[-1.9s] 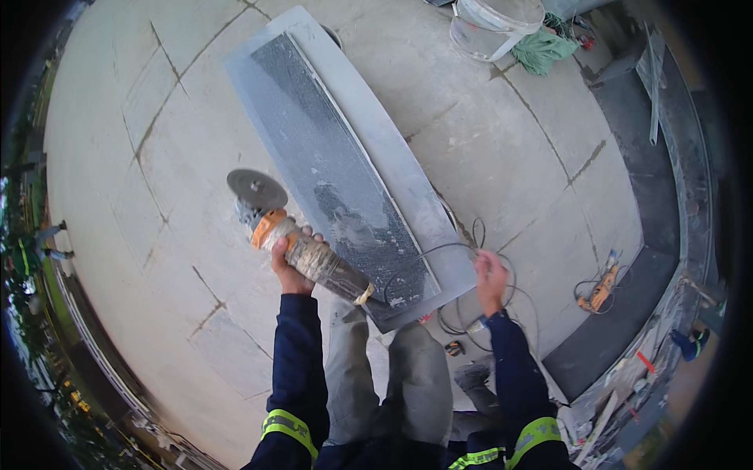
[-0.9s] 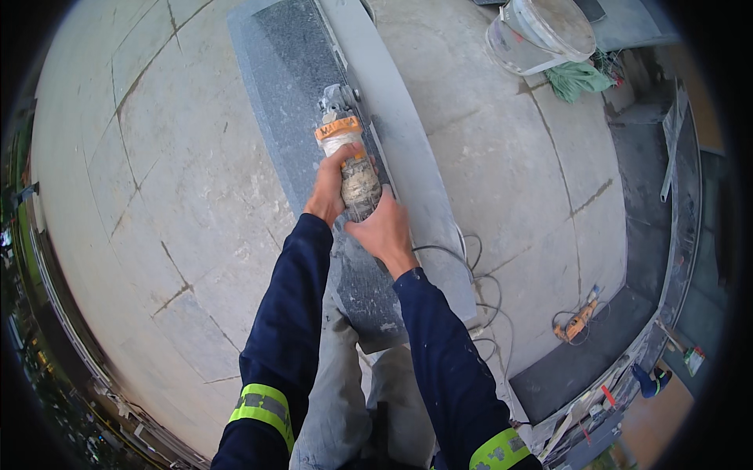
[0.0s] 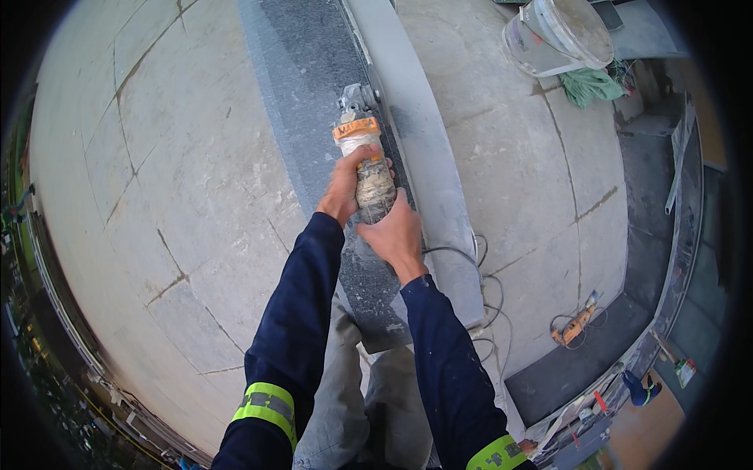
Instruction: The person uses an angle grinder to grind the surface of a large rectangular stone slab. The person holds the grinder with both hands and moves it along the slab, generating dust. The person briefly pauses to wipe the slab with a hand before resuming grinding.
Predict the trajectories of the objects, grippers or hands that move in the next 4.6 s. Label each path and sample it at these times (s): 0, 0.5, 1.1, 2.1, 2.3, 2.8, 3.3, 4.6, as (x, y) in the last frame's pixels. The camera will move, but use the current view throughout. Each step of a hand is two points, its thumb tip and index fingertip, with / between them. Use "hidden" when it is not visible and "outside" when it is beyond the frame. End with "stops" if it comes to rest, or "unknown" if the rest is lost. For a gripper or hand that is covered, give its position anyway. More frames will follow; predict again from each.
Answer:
right hand: (363, 223)/(387, 201) (363, 224)/(391, 202) (366, 224)/(391, 203) (362, 226)/(391, 205) (363, 226)/(392, 206) (364, 226)/(393, 205) (365, 229)/(393, 210) (366, 234)/(391, 216)

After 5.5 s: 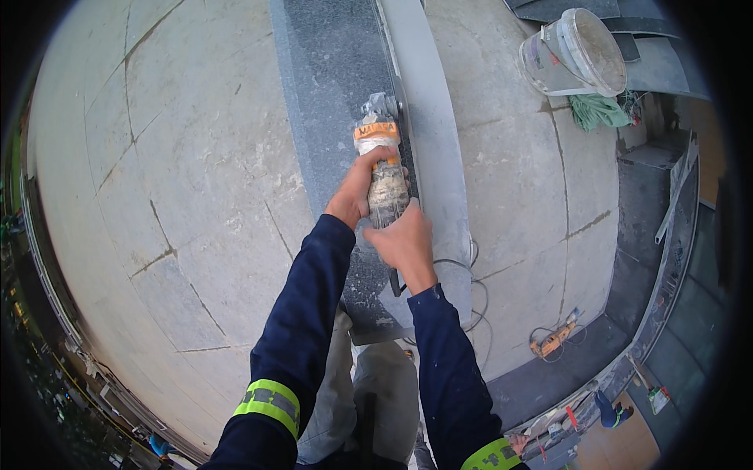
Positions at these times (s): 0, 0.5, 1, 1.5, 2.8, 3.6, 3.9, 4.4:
orange corded angle grinder: (382, 160) (377, 144) (381, 163) (382, 157) (380, 152) (381, 164) (385, 177) (385, 184)
left hand: (393, 149)/(396, 155) (389, 134)/(394, 141) (391, 151)/(395, 155) (391, 146)/(394, 151) (391, 139)/(395, 145) (392, 152)/(396, 158) (395, 166)/(399, 170) (394, 172)/(399, 175)
right hand: (372, 230)/(400, 214) (370, 216)/(398, 202) (372, 230)/(400, 215) (370, 226)/(399, 213) (371, 220)/(398, 208) (372, 234)/(398, 220) (374, 247)/(401, 232) (374, 253)/(403, 234)

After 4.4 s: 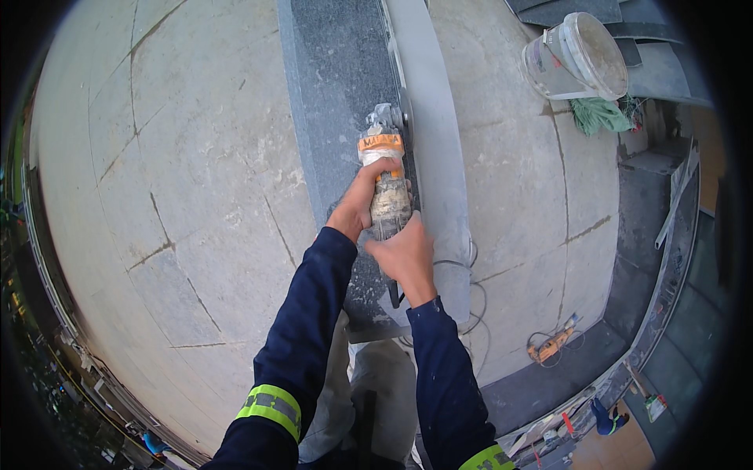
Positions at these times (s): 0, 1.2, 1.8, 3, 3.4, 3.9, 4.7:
orange corded angle grinder: (386, 172) (381, 154) (387, 175) (382, 153) (383, 157) (386, 176) (382, 145)
left hand: (395, 158)/(400, 164) (391, 137)/(397, 144) (397, 164)/(401, 170) (392, 142)/(398, 150) (393, 143)/(398, 151) (398, 164)/(401, 170) (392, 131)/(398, 142)
right hand: (373, 239)/(403, 222) (371, 221)/(398, 211) (375, 243)/(403, 229) (372, 224)/(400, 210) (372, 226)/(400, 214) (376, 245)/(403, 231) (373, 213)/(400, 203)

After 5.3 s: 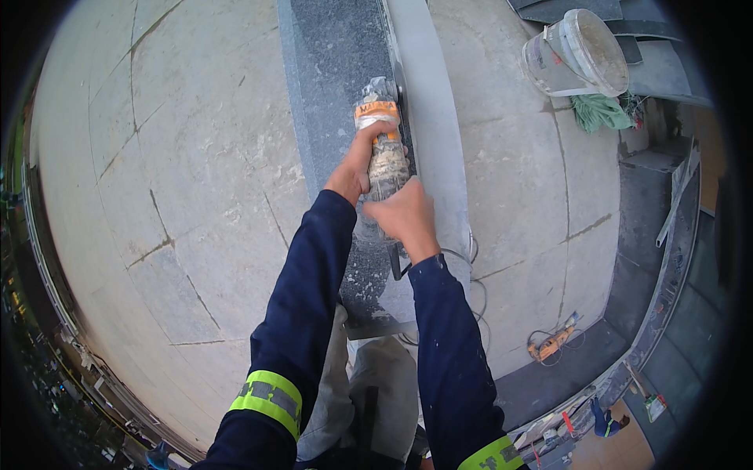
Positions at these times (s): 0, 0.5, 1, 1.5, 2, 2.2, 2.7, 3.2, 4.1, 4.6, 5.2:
orange corded angle grinder: (382, 137) (386, 160) (387, 174) (383, 150) (387, 182) (383, 154) (384, 166) (387, 184) (384, 169) (381, 145) (387, 187)
left hand: (393, 125)/(399, 135) (397, 148)/(400, 156) (398, 162)/(402, 169) (392, 137)/(399, 145) (397, 169)/(401, 173) (392, 141)/(399, 150) (394, 154)/(399, 161) (398, 173)/(401, 178) (394, 158)/(400, 164) (391, 133)/(398, 142) (399, 176)/(402, 180)
right hand: (372, 208)/(400, 197) (374, 230)/(401, 219) (376, 245)/(403, 231) (374, 219)/(400, 208) (375, 248)/(403, 237) (372, 223)/(400, 212) (373, 235)/(399, 224) (376, 255)/(402, 241) (373, 239)/(400, 229) (372, 218)/(399, 207) (377, 257)/(403, 244)

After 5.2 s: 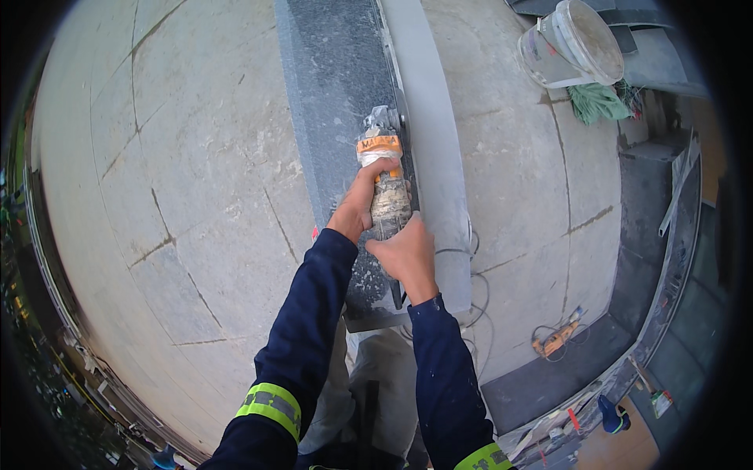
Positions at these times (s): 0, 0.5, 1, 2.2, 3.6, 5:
orange corded angle grinder: (385, 173) (385, 186) (378, 140) (381, 162) (379, 144) (385, 189)
left hand: (395, 160)/(399, 166) (396, 174)/(399, 179) (388, 127)/(396, 137) (392, 150)/(397, 157) (389, 132)/(396, 141) (396, 177)/(400, 181)
right hand: (375, 241)/(402, 229) (374, 254)/(403, 240) (370, 211)/(397, 201) (371, 232)/(400, 220) (371, 215)/(399, 204) (375, 258)/(401, 244)

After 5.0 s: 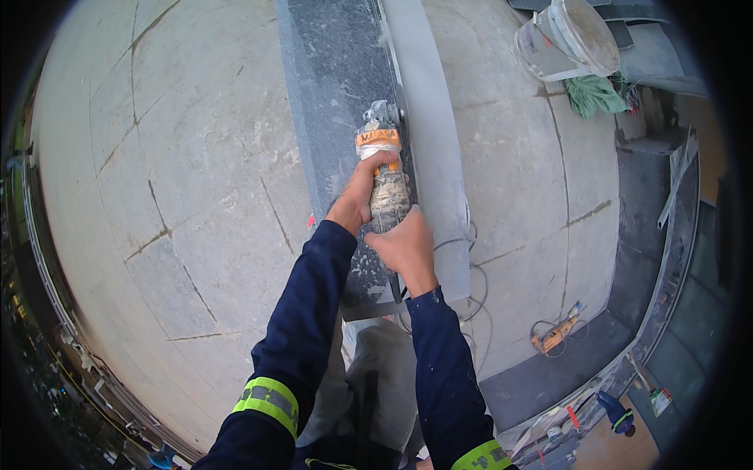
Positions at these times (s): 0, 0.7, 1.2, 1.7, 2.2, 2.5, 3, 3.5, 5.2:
orange corded angle grinder: (384, 166) (386, 177) (380, 128) (383, 161) (380, 138) (384, 166) (385, 176) stops
left hand: (394, 153)/(399, 160) (395, 164)/(400, 170) (388, 117)/(395, 128) (392, 149)/(399, 157) (389, 125)/(395, 134) (394, 153)/(399, 160) (394, 164)/(398, 169) stops
right hand: (373, 235)/(400, 223) (374, 246)/(403, 233) (368, 196)/(397, 189) (372, 230)/(402, 216) (369, 206)/(397, 196) (374, 234)/(401, 223) (371, 244)/(404, 230) stops

